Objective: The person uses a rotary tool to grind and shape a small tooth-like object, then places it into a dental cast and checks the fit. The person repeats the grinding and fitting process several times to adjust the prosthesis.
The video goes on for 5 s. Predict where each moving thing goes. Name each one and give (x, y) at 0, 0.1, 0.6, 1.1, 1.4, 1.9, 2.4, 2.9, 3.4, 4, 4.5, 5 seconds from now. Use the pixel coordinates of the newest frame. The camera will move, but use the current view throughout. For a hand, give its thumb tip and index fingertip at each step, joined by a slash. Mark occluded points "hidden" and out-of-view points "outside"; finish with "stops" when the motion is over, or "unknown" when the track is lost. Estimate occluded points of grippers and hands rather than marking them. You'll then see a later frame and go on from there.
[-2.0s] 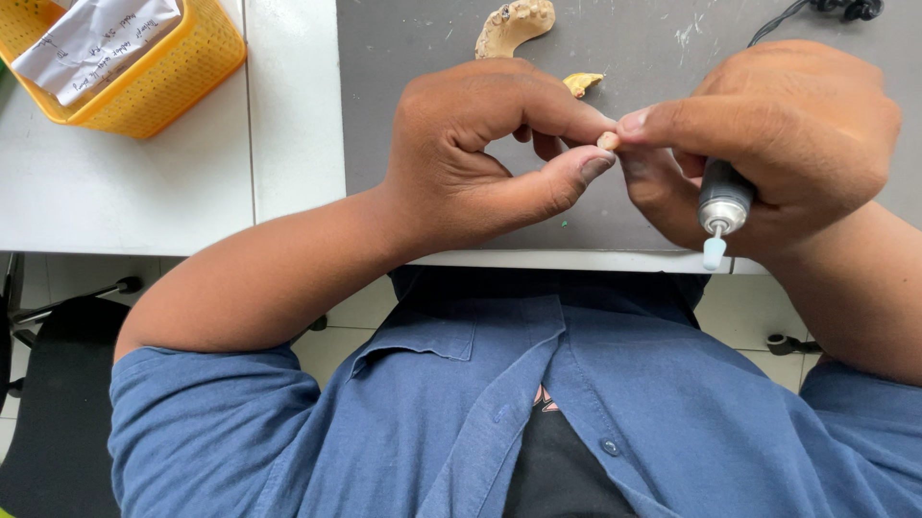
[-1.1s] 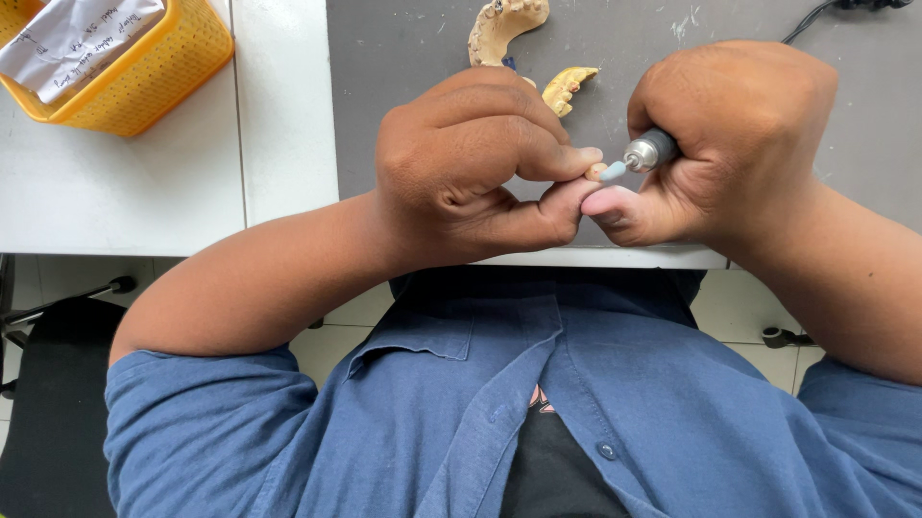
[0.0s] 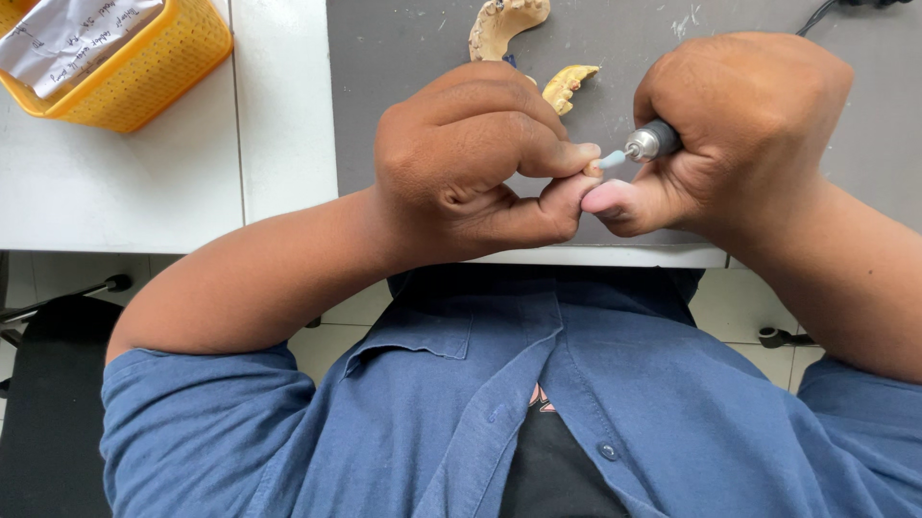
left hand: (590, 177)/(568, 164) (587, 177)/(568, 161) (578, 176)/(564, 164) (578, 175)/(564, 160) (579, 173)/(561, 162) (578, 177)/(561, 163) (565, 173)/(555, 163) (569, 178)/(552, 169) (569, 173)/(550, 167) (563, 177)/(557, 168) (556, 182)/(548, 172) (556, 184)/(541, 178)

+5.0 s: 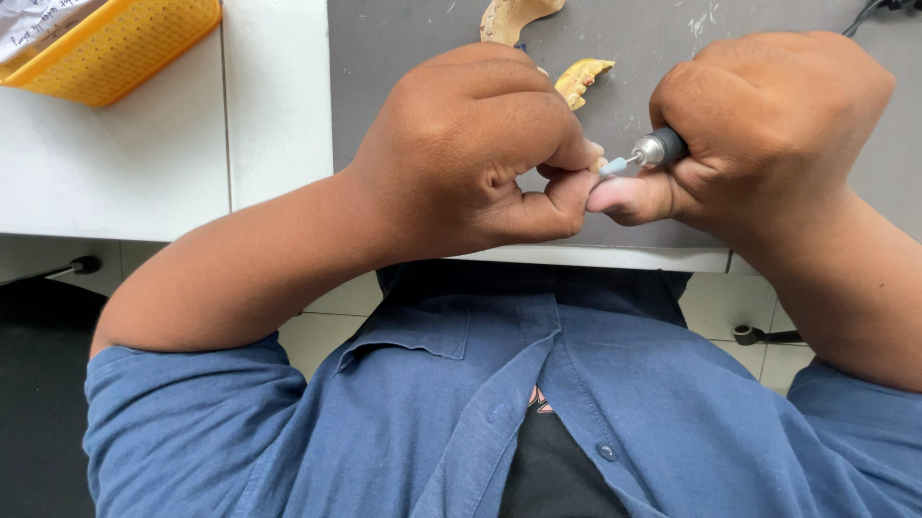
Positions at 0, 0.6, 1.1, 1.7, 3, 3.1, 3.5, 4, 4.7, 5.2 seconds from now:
black rotary handpiece: (664, 145) (661, 148) (666, 142) (662, 148) (658, 150) (662, 142) (660, 144) (656, 147) (664, 147) (697, 144)
small tooth crown: (598, 165) (594, 167) (596, 168) (594, 167) (588, 167) (588, 168) (587, 165) (580, 161) (586, 167) (602, 174)
left hand: (574, 173)/(561, 167) (572, 174)/(555, 168) (573, 174)/(566, 167) (573, 174)/(566, 167) (566, 179)/(559, 169) (566, 180)/(558, 170) (562, 171)/(548, 166) (556, 167)/(535, 158) (561, 174)/(543, 166) (590, 175)/(581, 162)
right hand: (581, 200)/(689, 131) (579, 199)/(691, 133) (584, 202)/(691, 132) (577, 201)/(691, 134) (581, 201)/(708, 136) (583, 200)/(712, 137) (582, 200)/(718, 139) (586, 196)/(724, 142) (585, 203)/(719, 139) (598, 213)/(698, 135)

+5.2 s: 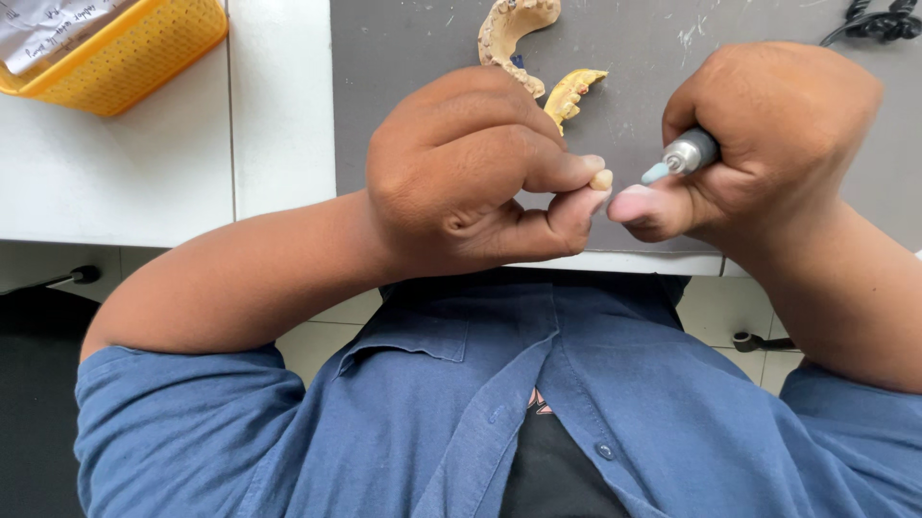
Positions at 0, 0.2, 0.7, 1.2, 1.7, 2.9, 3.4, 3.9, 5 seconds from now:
black rotary handpiece: (693, 150) (675, 164) (669, 157) (682, 158) (675, 160) (667, 161) (687, 163) (674, 161) (670, 162)
small tooth crown: (601, 180) (605, 184) (604, 180) (616, 174) (613, 178) (605, 171) (616, 186) (616, 191) (607, 189)
left hand: (589, 181)/(580, 169) (603, 186)/(579, 173) (592, 189)/(571, 178) (600, 183)/(587, 173) (599, 191)/(579, 181) (595, 188)/(566, 179) (587, 189)/(603, 168) (577, 182)/(587, 172) (582, 183)/(577, 178)
right hand: (595, 217)/(694, 140) (584, 223)/(682, 147) (585, 217)/(684, 147) (592, 219)/(692, 146) (592, 223)/(689, 146) (585, 217)/(688, 146) (586, 230)/(695, 151) (582, 228)/(687, 146) (577, 226)/(686, 149)

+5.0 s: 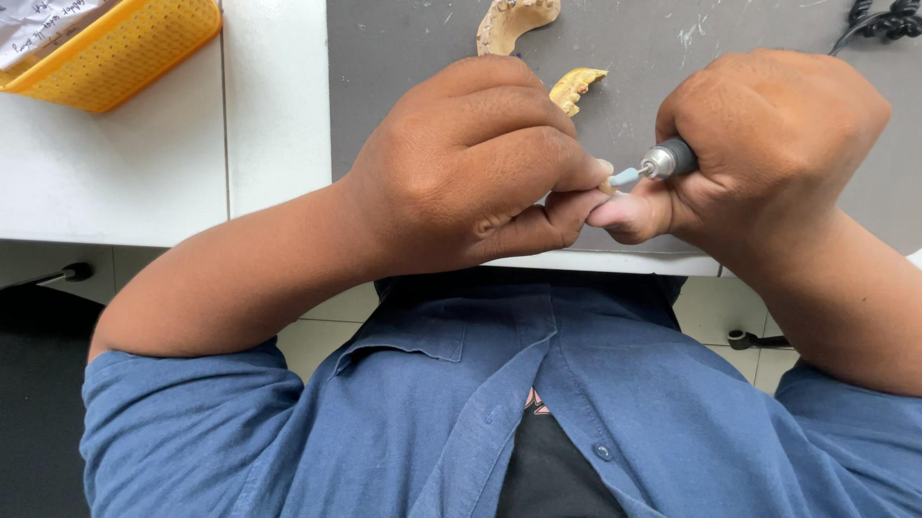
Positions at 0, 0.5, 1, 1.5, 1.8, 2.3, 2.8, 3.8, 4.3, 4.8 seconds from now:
black rotary handpiece: (673, 157) (669, 160) (668, 156) (665, 157) (688, 149) (712, 166) (705, 168) (727, 159) (684, 156) (664, 161)
small tooth crown: (606, 187) (606, 189) (603, 176) (603, 170) (607, 161) (598, 137) (592, 138) (614, 155) (617, 199) (617, 213)
left hand: (580, 180)/(575, 176) (584, 181)/(569, 178) (578, 182)/(567, 171) (590, 183)/(568, 173) (588, 166)/(570, 163) (592, 145)/(567, 144) (594, 144)/(558, 148) (596, 178)/(576, 170) (594, 218)/(579, 208) (596, 225)/(571, 220)
right hand: (576, 224)/(690, 143) (574, 225)/(686, 145) (573, 217)/(690, 142) (573, 214)/(687, 140) (583, 201)/(688, 135) (595, 174)/(623, 114) (595, 171)/(607, 117) (632, 176)/(667, 127) (587, 211)/(687, 140) (581, 228)/(674, 141)

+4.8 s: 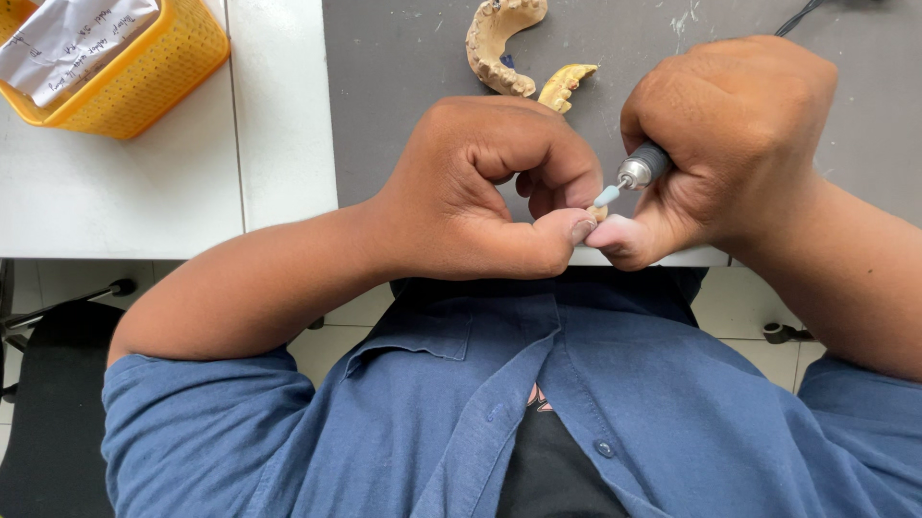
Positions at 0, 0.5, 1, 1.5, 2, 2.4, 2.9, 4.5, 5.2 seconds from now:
black rotary handpiece: (647, 163) (641, 165) (646, 169) (647, 171) outside outside (742, 83) stops
small tooth crown: (598, 213) (593, 214) (592, 215) (591, 210) (573, 155) (567, 116) (574, 90) (546, 73) (588, 66)
beige full-arch dental cast: (494, 36) (494, 36) (494, 36) (494, 36) (494, 36) (494, 36) (494, 36) (512, 81) (414, 51)
left hand: (579, 225)/(556, 221) (574, 226)/(556, 223) (574, 226)/(555, 223) (573, 222)/(550, 219) (558, 187)/(547, 173) (550, 148)/(540, 148) (566, 113)/(563, 90) (552, 132)/(558, 5) (500, 172)/(534, 31)
right hand: (571, 230)/(659, 144) (567, 225)/(659, 144) (568, 224)/(662, 146) (569, 219)/(661, 148) outside outside (590, 88)/(590, 77) (556, 78)/(583, 40) (607, 73)/(608, 48)

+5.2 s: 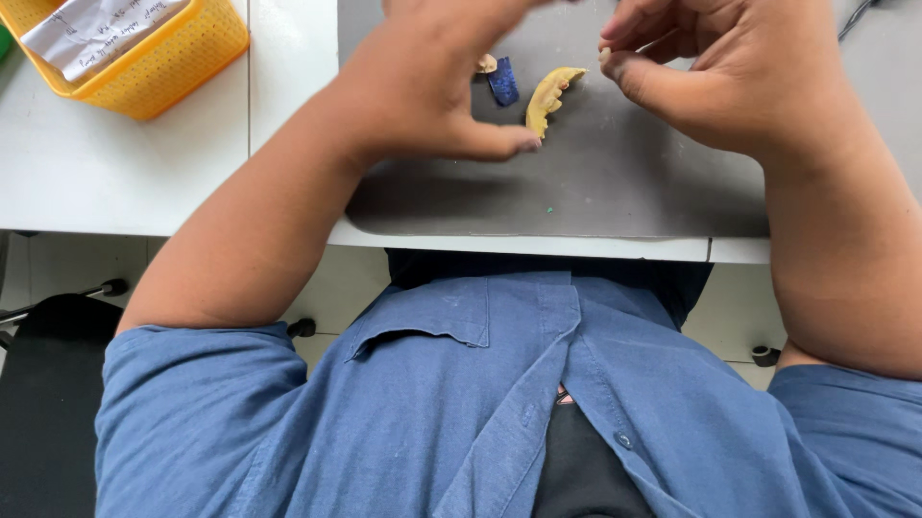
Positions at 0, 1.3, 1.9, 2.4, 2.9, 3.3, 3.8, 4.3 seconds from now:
small tooth crown: (605, 55) hidden (586, 108) (576, 137) (576, 146) (584, 147) (581, 176) (582, 179)
yellow partial dental cast: (549, 98) (549, 104) (565, 100) (558, 121) (558, 134) (564, 131) (570, 152) (558, 162)
left hand: (513, 156)/(557, 21) (562, 147)/(579, 48) (525, 162)/(592, 49) (523, 165)/(579, 69) (521, 177)/(557, 114) (540, 168)/(568, 121) (582, 182)/(582, 97) (591, 192)/(583, 128)
right hand: (622, 61)/(624, 38) (574, 99)/(600, 52) (615, 117)/(652, 74) (611, 147)/(649, 112) (612, 166)/(648, 131) (609, 159)/(643, 116) (603, 168)/(641, 155) (597, 177)/(638, 156)

